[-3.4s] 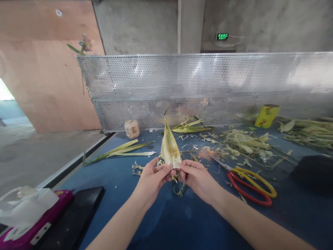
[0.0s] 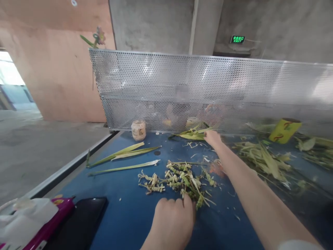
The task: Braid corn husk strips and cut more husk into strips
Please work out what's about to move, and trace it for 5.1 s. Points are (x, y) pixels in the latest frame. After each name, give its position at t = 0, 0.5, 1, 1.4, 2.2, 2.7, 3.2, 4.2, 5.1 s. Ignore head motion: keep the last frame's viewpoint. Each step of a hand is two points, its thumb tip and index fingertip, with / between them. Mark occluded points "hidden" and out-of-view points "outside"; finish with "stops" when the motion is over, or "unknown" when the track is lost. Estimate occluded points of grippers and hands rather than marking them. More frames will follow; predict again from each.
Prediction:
green corn husk bundle: (195, 134) (194, 134) (196, 133) (199, 144) (196, 146) (204, 149) (202, 147) (204, 151) (215, 152)
right hand: (205, 138)/(204, 136) (207, 129)/(205, 131) (207, 124)/(206, 127) (212, 147)/(211, 147) (208, 151)/(209, 154) (222, 150)/(221, 151) (225, 157)/(223, 156) (216, 156)/(215, 157) (215, 143)/(217, 145)

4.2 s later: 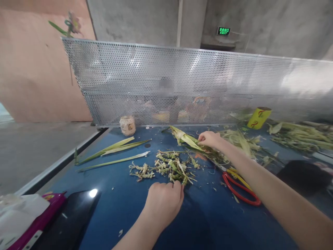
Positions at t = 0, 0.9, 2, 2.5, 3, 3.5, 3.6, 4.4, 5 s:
green corn husk bundle: (189, 140) (198, 140) (225, 157) (225, 152) (211, 159) (204, 159) stops
scissors with red and yellow handles: (235, 182) (235, 182) (235, 182) (235, 182) (235, 182) (232, 180) (230, 179) (258, 172) (273, 207)
left hand: (180, 187)/(175, 193) (179, 184)/(174, 191) (181, 179)/(181, 170) (180, 179)/(181, 170) (180, 180)/(182, 171) (181, 180)/(182, 168) (181, 179)/(181, 167) (193, 176)/(214, 161) (196, 159)/(206, 135)
right hand: (199, 144)/(199, 145) (198, 132)/(200, 134) (209, 121)/(209, 124) (212, 117)/(211, 121) (203, 144)/(203, 144) (245, 191)/(243, 183) (247, 191)/(242, 182) (257, 182)/(273, 183) (287, 220)/(311, 229)

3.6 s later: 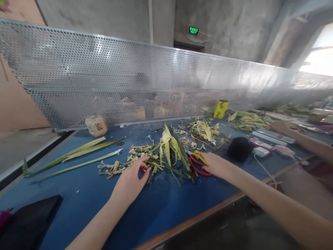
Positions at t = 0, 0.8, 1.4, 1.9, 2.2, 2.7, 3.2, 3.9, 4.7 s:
scissors with red and yellow handles: (198, 162) (216, 152) (225, 175) (219, 177) (225, 170) (205, 175) (206, 165) (179, 177) (199, 166)
left hand: (148, 168)/(150, 158) (160, 164)/(175, 147) (162, 148)/(171, 127) (165, 130)/(174, 114) (171, 119)/(179, 106) (173, 108)/(179, 95) (174, 111)/(180, 97) (173, 109)/(179, 101) (162, 118)/(168, 115)
right hand: (204, 167)/(202, 161) (206, 158)/(217, 157) (219, 179)/(234, 181) (217, 179)/(231, 184) (226, 175)/(237, 177) (198, 181)/(211, 180) (205, 169)/(214, 170) (175, 185)/(184, 179) (192, 179)/(206, 172)

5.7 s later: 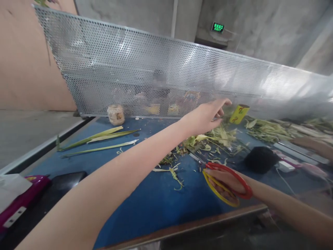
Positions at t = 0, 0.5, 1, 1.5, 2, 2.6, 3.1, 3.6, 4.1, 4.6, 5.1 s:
green corn husk bundle: (199, 140) (207, 138) (208, 139) (207, 140) (207, 141) (207, 140) (207, 140) (212, 140) (216, 140) (219, 144) (219, 144)
scissors with red and yellow handles: (217, 177) (209, 172) (203, 177) (201, 175) (200, 167) (199, 165) (198, 167) (199, 167) (197, 166) (202, 165) (211, 210)
brownish husk stem end: hidden hidden hidden hidden hidden hidden hidden (186, 134) (184, 134) (182, 131) (175, 122)
left hand: (218, 119)/(231, 107) (194, 153)/(171, 143) (176, 141)/(172, 121) (176, 138)/(174, 118) (176, 137)/(176, 121) (183, 151)/(164, 131) (179, 131)/(180, 120) (181, 129)/(178, 107) (180, 130)/(177, 107) (179, 125)/(173, 105) (163, 122)/(165, 122)
right hand: (202, 170)/(213, 185) (199, 159)/(201, 177) (192, 163)/(196, 181) (191, 162)/(195, 181) (203, 148)/(190, 171) (195, 150)/(193, 169) (194, 152)/(193, 171) (199, 149)/(190, 170) (199, 147)/(190, 170) (204, 148)/(196, 167) (201, 184)/(202, 220)

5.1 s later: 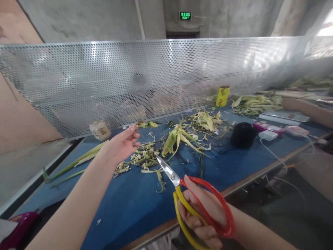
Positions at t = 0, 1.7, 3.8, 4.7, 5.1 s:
green corn husk bundle: (177, 138) (179, 137) (180, 143) (175, 147) (169, 146)
scissors with red and yellow handles: (191, 200) (205, 170) hidden (227, 136) (222, 127)
left hand: (135, 128)/(134, 128) (171, 163)/(171, 142) (156, 165)/(159, 148) (156, 166)/(161, 151) (157, 168)/(162, 152)
right hand: (183, 177)/(181, 213) (201, 173)/(208, 172) unknown

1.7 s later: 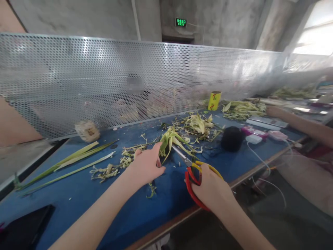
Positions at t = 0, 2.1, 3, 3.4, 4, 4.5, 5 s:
green corn husk bundle: (171, 141) (172, 147) (166, 151) (161, 150) (139, 159) (138, 164) (159, 161)
scissors with red and yellow handles: (197, 174) hidden (218, 140) (213, 131) (231, 181) (180, 162) (217, 162)
left hand: (163, 167)/(163, 145) (146, 169)/(151, 152) (147, 171)/(153, 154) (147, 173)/(154, 156) (159, 164)/(154, 144) (167, 175)/(162, 151) (162, 171)/(162, 152)

